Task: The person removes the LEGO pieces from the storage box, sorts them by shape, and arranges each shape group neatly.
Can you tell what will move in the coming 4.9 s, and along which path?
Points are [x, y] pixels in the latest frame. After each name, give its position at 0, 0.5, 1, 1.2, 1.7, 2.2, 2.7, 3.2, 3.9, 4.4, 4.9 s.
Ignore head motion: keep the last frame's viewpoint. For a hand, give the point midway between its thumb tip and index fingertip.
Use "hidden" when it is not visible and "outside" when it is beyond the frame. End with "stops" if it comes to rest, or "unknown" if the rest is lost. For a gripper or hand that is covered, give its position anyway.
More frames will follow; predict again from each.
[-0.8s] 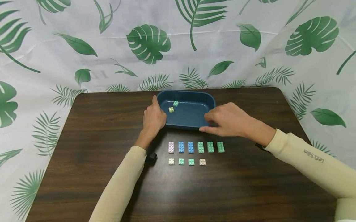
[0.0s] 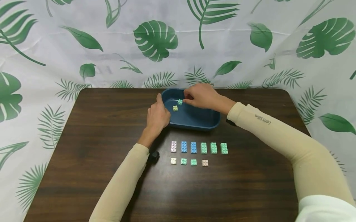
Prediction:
small yellow square LEGO brick: [175, 108] [175, 108] [175, 108] [176, 108] [187, 112] [206, 133] [215, 156] [216, 162] stops
right hand: [187, 102] [177, 107] [177, 108] [178, 109] [191, 114] [211, 135] [219, 158] [220, 163] [216, 142] [194, 107] [182, 96]

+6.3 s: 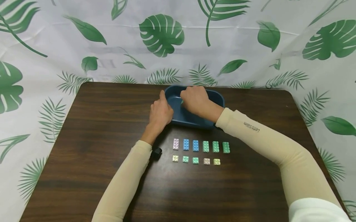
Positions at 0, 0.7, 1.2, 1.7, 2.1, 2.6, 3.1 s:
small green square LEGO brick: hidden [210, 118] [227, 150] [229, 162] stops
right hand: [188, 105] [215, 122] [232, 154] [233, 164] stops

